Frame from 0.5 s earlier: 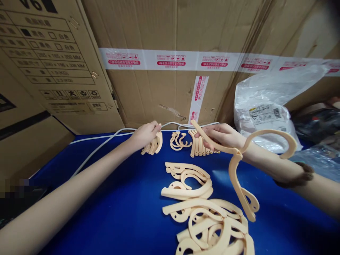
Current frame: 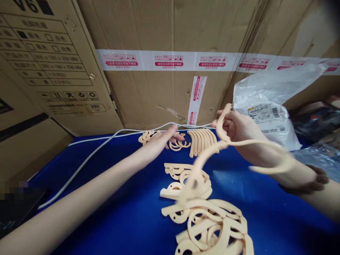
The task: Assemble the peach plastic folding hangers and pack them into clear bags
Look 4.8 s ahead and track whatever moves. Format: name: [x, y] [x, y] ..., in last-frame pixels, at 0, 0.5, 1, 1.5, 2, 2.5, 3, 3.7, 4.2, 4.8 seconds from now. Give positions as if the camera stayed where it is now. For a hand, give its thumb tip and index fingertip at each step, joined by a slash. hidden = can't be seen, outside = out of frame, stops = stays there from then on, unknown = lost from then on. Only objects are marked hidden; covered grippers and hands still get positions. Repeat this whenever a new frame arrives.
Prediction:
peach folding hanger: [223, 145] [184, 145] [179, 138] [182, 144] [183, 144] [179, 134] [170, 136] [187, 126] [192, 126] [234, 151]
peach hanger arm piece: hidden hidden hidden [205, 131] [193, 135] [192, 135] [192, 137] [193, 143] [193, 143] hidden
left hand: [176, 127]/[179, 141] [193, 147]/[194, 143] [188, 142]/[186, 144] [181, 149]/[182, 147] [178, 146]/[182, 146] [181, 140]/[180, 140] [172, 122]/[172, 131] [183, 123]/[173, 137] [183, 126]/[175, 141] [186, 134]/[177, 141]
right hand: [221, 112]/[217, 115] [203, 134]/[200, 132] [196, 131]/[194, 140] [203, 127]/[200, 132] [193, 133]/[194, 128] [193, 135]/[193, 129] [193, 136]/[193, 130] [200, 126]/[196, 124] [202, 127]/[196, 128] [208, 118]/[200, 123]

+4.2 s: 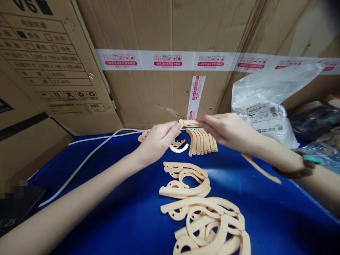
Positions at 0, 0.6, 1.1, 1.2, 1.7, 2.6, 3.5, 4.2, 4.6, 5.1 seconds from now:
peach folding hanger: [190, 125] [231, 150] [186, 124] [182, 129] [189, 136] [199, 141] hidden hidden hidden hidden
peach folding hanger: [190, 181] [190, 181] [190, 181] [190, 181] [190, 181] [190, 181] [190, 181] [190, 181] [192, 169] [215, 155]
left hand: [181, 125]/[173, 140] [185, 133]/[176, 140] [182, 131]/[186, 139] [180, 131]/[184, 137] [177, 126]/[178, 140] [158, 132]/[153, 133] [193, 154]/[194, 142] [187, 162]/[186, 153] [180, 157]/[179, 156] [172, 120]/[167, 131]
right hand: [200, 126]/[194, 127] [206, 118]/[198, 122] [208, 119]/[208, 117] [201, 126]/[201, 127] [191, 132]/[190, 141] [201, 138]/[198, 140] [201, 141]/[194, 141] [196, 154]/[193, 154] [179, 156]/[179, 156] [187, 128]/[191, 138]

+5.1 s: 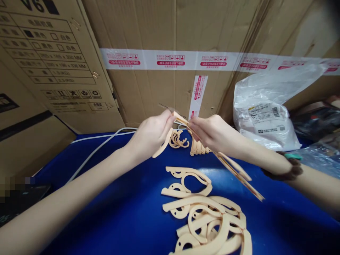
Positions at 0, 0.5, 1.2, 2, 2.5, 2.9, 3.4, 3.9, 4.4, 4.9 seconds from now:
peach folding hanger: [218, 154] [236, 152] [185, 138] [189, 140] [184, 134] [186, 135] [187, 134] [190, 133] [190, 129] [235, 160]
left hand: [175, 119]/[170, 130] [149, 130]/[143, 134] [189, 146]/[190, 138] [194, 150]/[195, 150] [192, 135]/[193, 133] [194, 135]/[195, 134] [196, 134]/[198, 134] [190, 114]/[187, 127] [185, 130]/[176, 143] [179, 133]/[175, 139]
right hand: [190, 128]/[194, 137] [202, 129]/[200, 134] [208, 136]/[207, 131] [201, 134]/[198, 137] [201, 127]/[203, 128] [199, 130]/[199, 130] [200, 132]/[198, 131] [193, 122]/[192, 133] [199, 132]/[195, 132] [206, 120]/[201, 126]

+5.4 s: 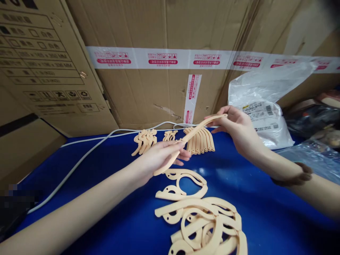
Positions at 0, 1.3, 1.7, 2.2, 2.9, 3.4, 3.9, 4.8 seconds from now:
peach folding hanger: [187, 137] [204, 139] [203, 141] hidden hidden hidden hidden hidden
peach folding hanger: [186, 185] [186, 185] [186, 185] [186, 185] [186, 165] [204, 148] [236, 138] [177, 151]
right hand: [215, 117]/[219, 117] [208, 138]/[206, 140] [206, 141]/[200, 142] [203, 150]/[197, 149] [181, 152]/[180, 145] [177, 120]/[179, 127] [200, 121]/[193, 124] [200, 140]/[194, 136]

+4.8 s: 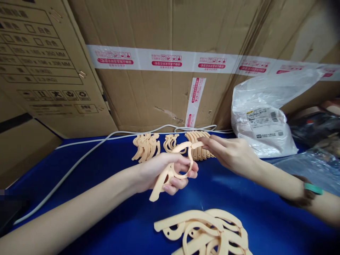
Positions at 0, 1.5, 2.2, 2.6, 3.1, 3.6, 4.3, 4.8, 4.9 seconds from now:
peach folding hanger: [180, 157] [186, 135] [186, 140] [189, 137] [228, 159] [185, 141] [202, 130] [213, 145] [214, 146]
left hand: [194, 162]/[196, 172] [194, 137]/[193, 138] [181, 123]/[171, 139] [172, 146]/[157, 163] [173, 135]/[171, 146] [180, 143]/[183, 160] [172, 137]/[171, 150] [154, 134]/[151, 135] [160, 136]/[159, 134]
right hand: [204, 148]/[197, 143] [205, 134]/[203, 131] [187, 149]/[185, 143] [194, 139]/[192, 137] [201, 127]/[199, 135] [210, 128]/[214, 125] [204, 129]/[199, 140] [214, 143]/[210, 145] [215, 146]/[209, 147]

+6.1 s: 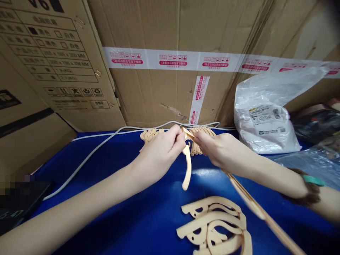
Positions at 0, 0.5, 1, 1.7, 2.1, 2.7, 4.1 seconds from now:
peach folding hanger: [228, 174] [255, 159] [261, 161] [183, 141] [183, 156] [171, 139] [197, 137]
left hand: [186, 134]/[179, 147] [153, 124]/[152, 131] [153, 128]/[152, 133] [198, 152]/[200, 145] [197, 161]/[202, 157] [170, 147]/[167, 140] [187, 123]/[176, 138]
right hand: [203, 147]/[195, 148] [209, 126]/[202, 135] [218, 124]/[207, 130] [215, 133]/[215, 129] [211, 147]/[201, 146] [214, 128]/[215, 131] [201, 131]/[201, 135]

